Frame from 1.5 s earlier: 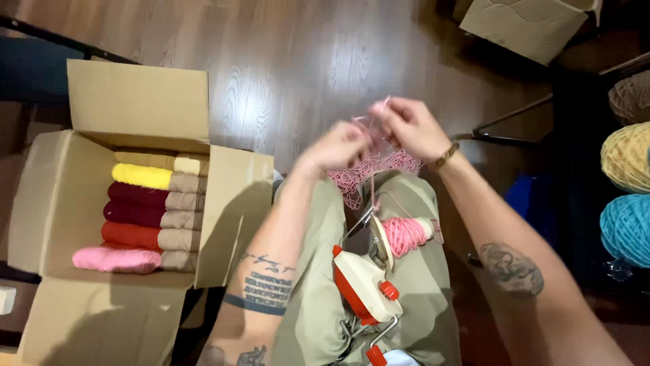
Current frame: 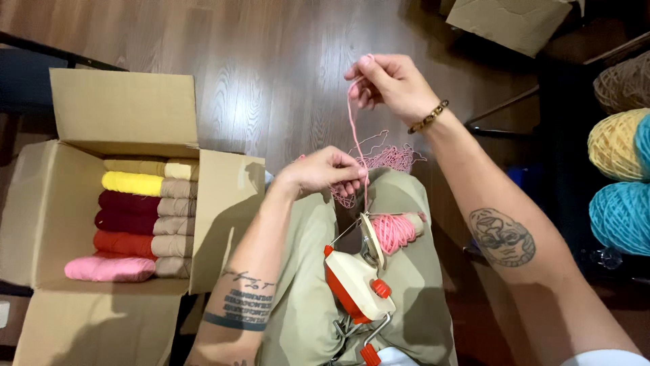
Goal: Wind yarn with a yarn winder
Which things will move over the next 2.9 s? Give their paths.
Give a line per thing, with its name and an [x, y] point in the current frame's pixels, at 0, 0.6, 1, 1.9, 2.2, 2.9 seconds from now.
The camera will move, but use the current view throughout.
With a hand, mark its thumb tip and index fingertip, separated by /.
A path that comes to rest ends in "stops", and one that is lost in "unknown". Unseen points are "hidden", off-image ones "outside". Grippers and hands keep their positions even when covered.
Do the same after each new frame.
loose pink yarn: [364, 163] [347, 162] [363, 161] [360, 169] [365, 177] [368, 190]
white and red yarn winder: [361, 280] [361, 280] [361, 280] [361, 280] [360, 281] [375, 313]
left hand: [368, 173]/[366, 186] [331, 104]/[341, 108] [376, 189]/[372, 191] [359, 196]/[369, 199] [360, 212]/[358, 222] [362, 249]/[358, 265]
right hand: [361, 59]/[348, 82] [341, 162]/[350, 169] [363, 66]/[354, 92] [358, 124]/[357, 147] [382, 127]/[372, 144] [381, 116]/[371, 132]

